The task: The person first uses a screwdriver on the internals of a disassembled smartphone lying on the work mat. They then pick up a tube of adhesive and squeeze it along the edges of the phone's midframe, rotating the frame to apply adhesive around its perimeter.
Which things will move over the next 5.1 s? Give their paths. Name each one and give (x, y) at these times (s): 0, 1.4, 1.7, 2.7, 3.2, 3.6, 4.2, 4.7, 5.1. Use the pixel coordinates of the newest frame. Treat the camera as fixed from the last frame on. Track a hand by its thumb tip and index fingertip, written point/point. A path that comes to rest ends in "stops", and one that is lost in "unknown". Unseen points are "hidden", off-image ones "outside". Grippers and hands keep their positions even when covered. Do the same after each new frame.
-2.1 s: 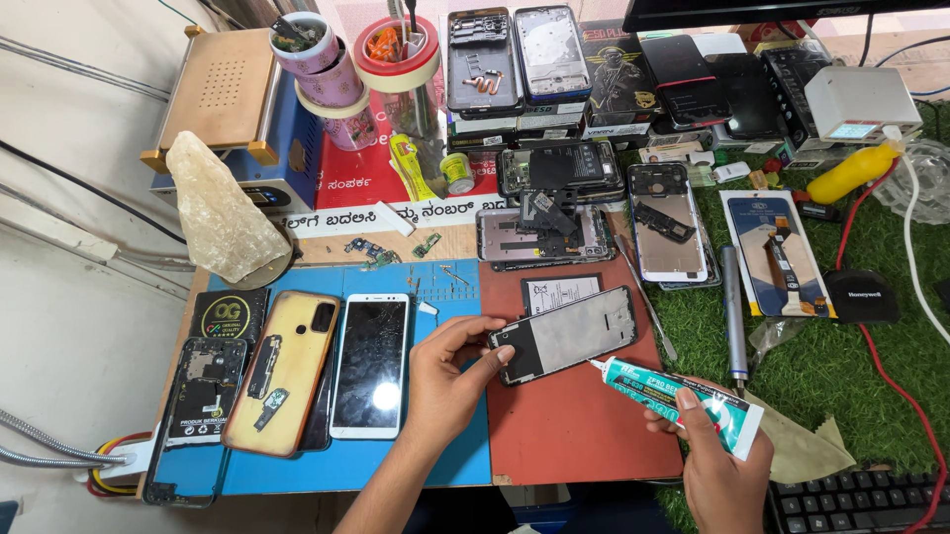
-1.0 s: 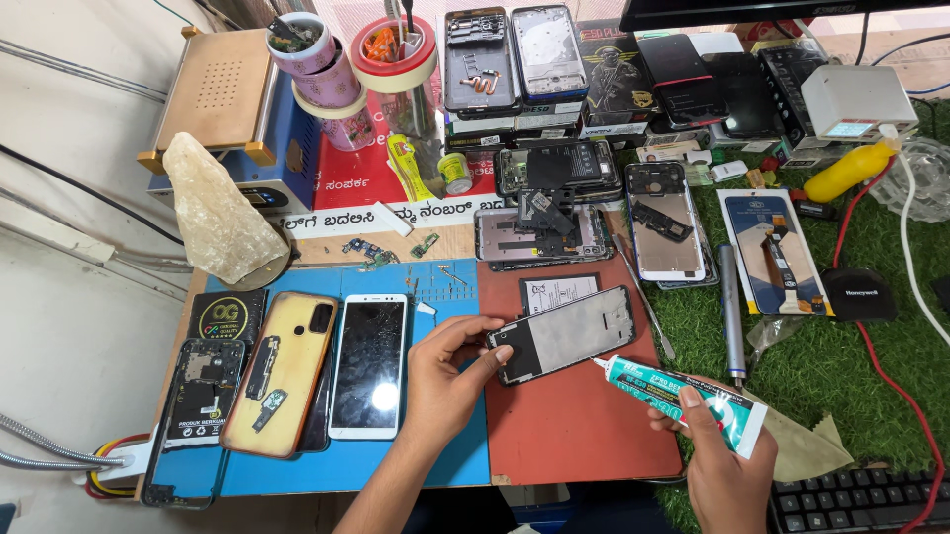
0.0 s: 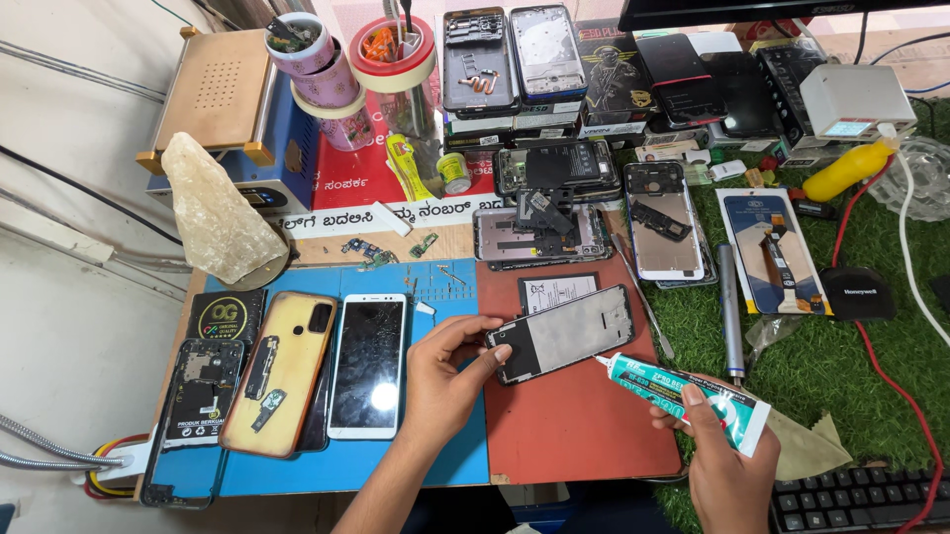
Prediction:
teal and white adhesive tube: (686, 400) (686, 401) (689, 401) (693, 400) (701, 399) (694, 401) (697, 400) (705, 399) (706, 400)

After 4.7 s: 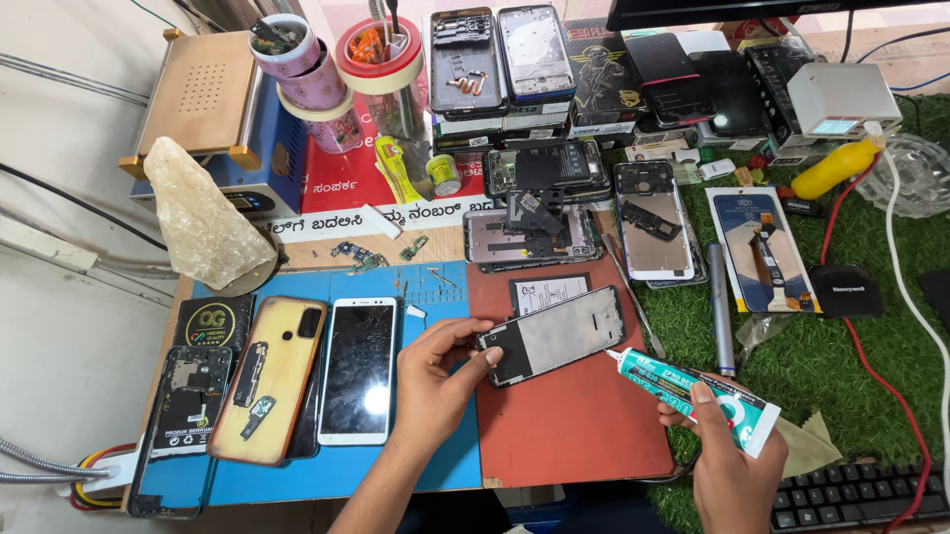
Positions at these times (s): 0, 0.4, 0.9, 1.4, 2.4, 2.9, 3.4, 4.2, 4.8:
teal and white adhesive tube: (696, 399) (698, 399) (703, 398) (694, 401) (705, 398) (711, 397) (714, 398) (707, 400) (715, 398)
right hand: (702, 389)/(692, 385) (703, 389)/(693, 385) (707, 388)/(697, 382) (700, 393)/(688, 389) (709, 388)/(700, 381) (715, 389)/(707, 382) (718, 389)/(710, 384) (712, 391)/(702, 384) (720, 389)/(712, 384)

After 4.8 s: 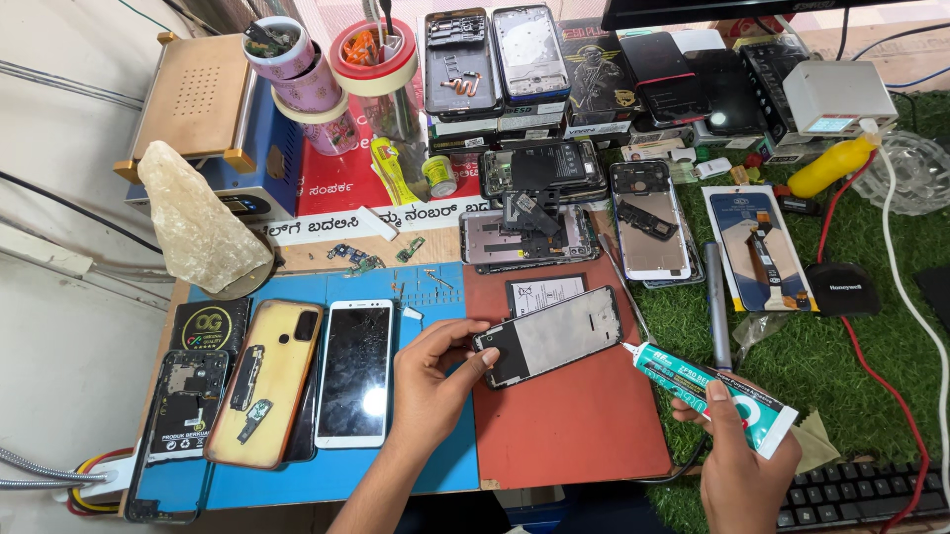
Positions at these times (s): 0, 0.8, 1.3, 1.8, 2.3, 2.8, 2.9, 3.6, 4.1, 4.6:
grey and black phone midframe: (549, 337) (550, 337) (550, 337) (550, 337) (550, 337) (550, 337) (550, 337) (549, 337) (548, 337) (576, 392)
teal and white adhesive tube: (712, 398) (716, 395) (717, 394) (716, 391) (715, 389) (716, 388) (716, 388) (716, 391) (752, 388) (750, 333)
left hand: (493, 354)/(487, 329) (493, 354)/(487, 328) (493, 354)/(487, 328) (493, 354)/(487, 328) (493, 354)/(487, 328) (493, 354)/(487, 328) (493, 354)/(487, 328) (493, 354)/(487, 328) (491, 352)/(487, 329) (488, 382)/(495, 359)
right hand: (717, 388)/(709, 383) (720, 387)/(711, 384) (721, 385)/(711, 385) (721, 382)/(710, 382) (720, 380)/(708, 380) (721, 379)/(709, 379) (721, 380)/(710, 380) (721, 383)/(712, 381) (777, 386)/(755, 374) (822, 363)/(781, 300)

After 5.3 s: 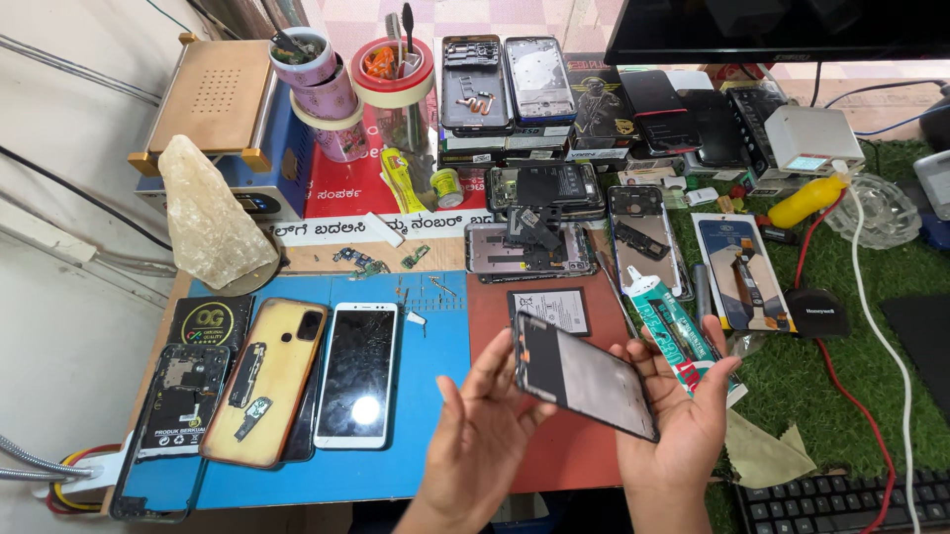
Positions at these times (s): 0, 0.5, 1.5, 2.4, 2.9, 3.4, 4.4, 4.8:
grey and black phone midframe: (585, 377) (562, 330) (542, 351) (548, 351) stops
teal and white adhesive tube: (680, 338) (676, 357) (652, 480) (643, 479) (647, 478) (649, 478) stops
left hand: (442, 374)/(511, 328) (491, 357)/(538, 288) (491, 349)/(550, 324) (502, 351)/(540, 304) (507, 358)/(544, 306) stops
right hand: (741, 363)/(706, 313) (747, 395)/(725, 327) (668, 464)/(653, 447) (650, 465)/(648, 456) (653, 463)/(649, 456) (656, 464)/(650, 453) (658, 463)/(653, 452) (662, 458)/(656, 452)

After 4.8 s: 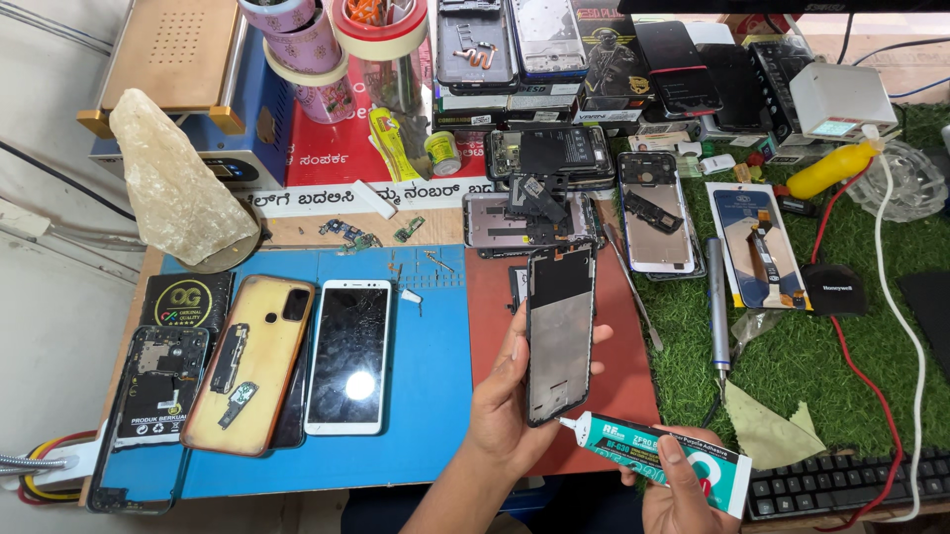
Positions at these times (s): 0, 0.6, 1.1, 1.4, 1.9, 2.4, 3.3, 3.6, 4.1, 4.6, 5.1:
grey and black phone midframe: (560, 334) (558, 333) (554, 330) (544, 324) (531, 315) stops
teal and white adhesive tube: (661, 457) (662, 456) (663, 453) (663, 450) (662, 439) stops
left hand: (516, 336)/(551, 283) (516, 338)/(551, 284) (508, 332)/(544, 282) (497, 324)/(531, 275) (483, 319)/(511, 276) (481, 319)/(504, 275) stops
right hand: (668, 441)/(661, 433) (670, 441)/(666, 429) (671, 440)/(669, 427) (672, 436)/(664, 425) (671, 424)/(663, 416) stops

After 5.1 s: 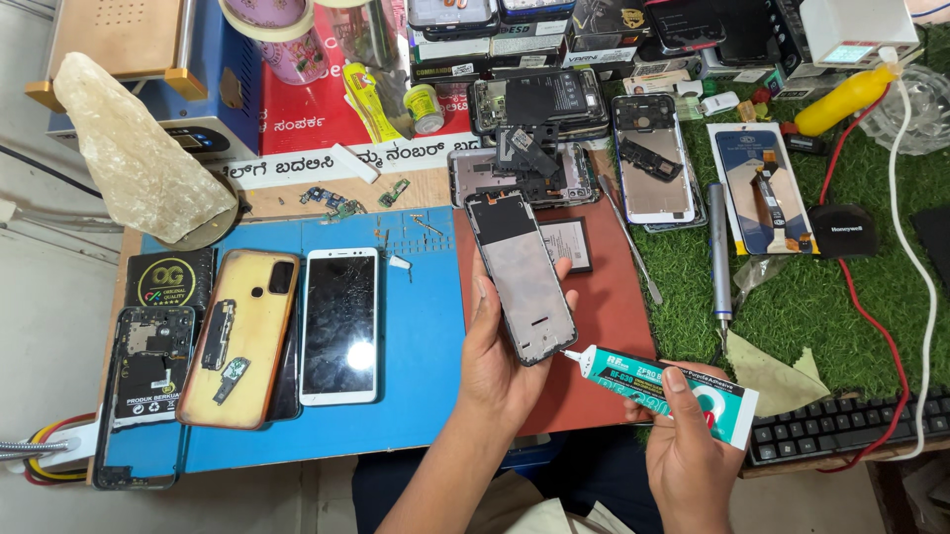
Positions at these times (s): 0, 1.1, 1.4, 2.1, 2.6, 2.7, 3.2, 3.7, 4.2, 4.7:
right hand: (675, 378)/(668, 373) (680, 374)/(676, 372) (683, 373)/(680, 367) (689, 373)/(684, 368) (688, 373)/(683, 368) (688, 373)/(683, 368) (690, 372)/(684, 365) stops

